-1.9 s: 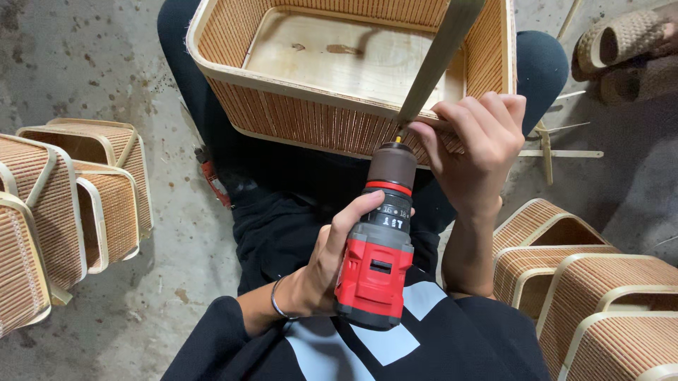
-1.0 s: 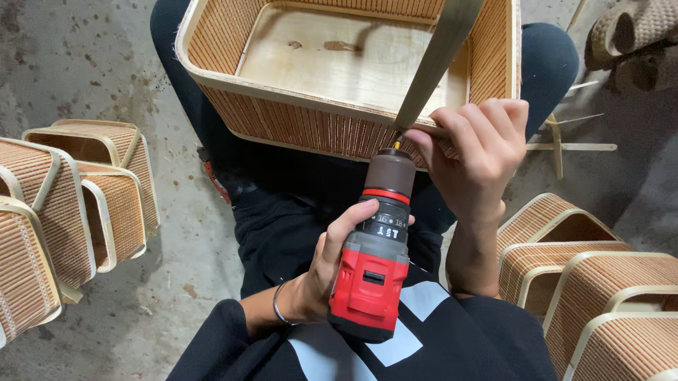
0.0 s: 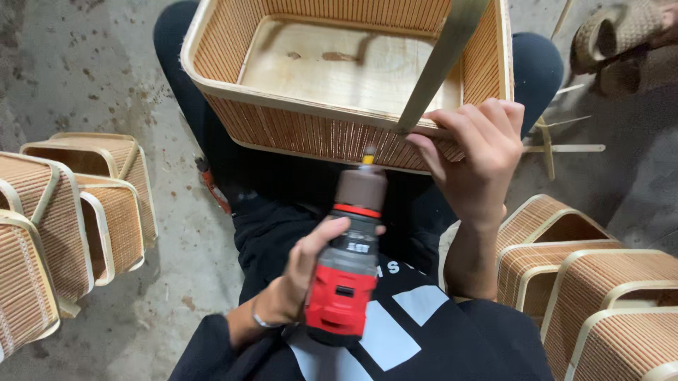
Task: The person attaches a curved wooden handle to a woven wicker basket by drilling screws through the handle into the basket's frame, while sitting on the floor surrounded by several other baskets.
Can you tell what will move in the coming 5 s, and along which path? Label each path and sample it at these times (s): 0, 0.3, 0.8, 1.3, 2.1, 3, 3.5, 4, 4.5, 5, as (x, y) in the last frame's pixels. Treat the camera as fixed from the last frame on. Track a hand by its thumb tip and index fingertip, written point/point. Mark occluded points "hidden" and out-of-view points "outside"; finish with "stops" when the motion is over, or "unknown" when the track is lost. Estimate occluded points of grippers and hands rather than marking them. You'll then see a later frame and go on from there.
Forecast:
woven bamboo basket with two handles: (350, 76) (363, 78) (370, 71) (358, 61) (332, 52) (300, 50) (297, 46) (295, 31) (299, 27) (299, 21)
red and black cordless drill: (345, 265) (270, 220) (274, 208) stops
left hand: (370, 290)/(347, 225) (284, 241)/(267, 197) (249, 190)/(243, 136) unknown
right hand: (404, 134)/(434, 117) (446, 94)/(460, 80) (323, 89)/(336, 58) (315, 85)/(336, 82) (285, 44)/(288, 36) (279, 49)/(290, 42) (276, 50)/(289, 46) (277, 44)/(287, 36) stops

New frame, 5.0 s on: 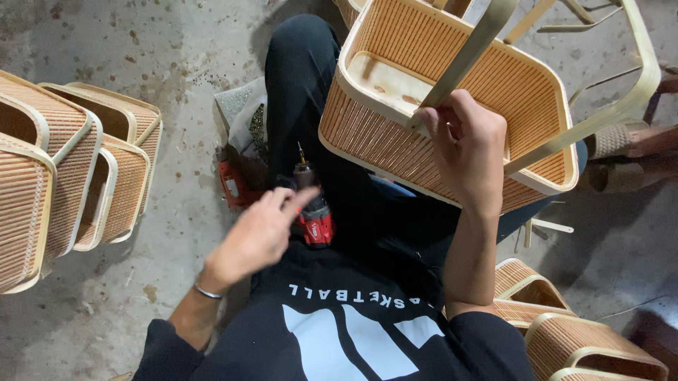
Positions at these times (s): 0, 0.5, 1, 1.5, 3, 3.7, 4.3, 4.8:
red and black cordless drill: (311, 214) (310, 210) (366, 253) (379, 248) (373, 244) (368, 253) (369, 243) (367, 239)
small metal screw: (299, 145) (280, 126) (385, 154) (409, 146) (407, 142) (407, 151) (404, 144) hidden
left hand: (286, 217)/(307, 183) (312, 246)/(309, 193) (373, 295)/(357, 202) (385, 284)/(382, 198) (389, 278)/(381, 187) (385, 275)/(381, 207) (389, 276)/(371, 190) (381, 263)/(376, 194)
right hand: (423, 108)/(433, 105) (428, 110)/(434, 106) (427, 124)/(426, 119) (422, 127)/(425, 121) (424, 132)/(425, 124) (420, 137)/(429, 131) (418, 133)/(424, 129) (416, 133)/(421, 129)

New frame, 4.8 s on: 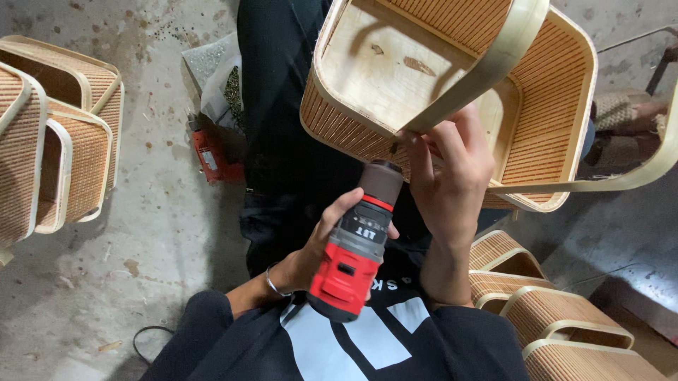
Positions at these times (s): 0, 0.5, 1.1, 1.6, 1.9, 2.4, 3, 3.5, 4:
woven bamboo basket with two handles: (447, 95) (461, 92) (487, 117) (467, 124) (589, 63) (462, 132) (456, 110) (502, 76) outside
red and black cordless drill: (353, 250) (301, 221) (302, 230) stops
left hand: (367, 275)/(363, 198) (294, 238)/(306, 185) (342, 74)/(346, 55) outside (305, 21)/outside (278, 59)/(271, 15) (309, 37)/(322, 10) (383, 201)/(418, 166) (273, 132)/(297, 120)
right hand: (409, 131)/(415, 128) (409, 134)/(415, 127) (414, 142)/(434, 127) outside outside (605, 159)/(590, 152) (582, 141)/(567, 132) (578, 117)/(554, 107) (531, 83)/(509, 77)

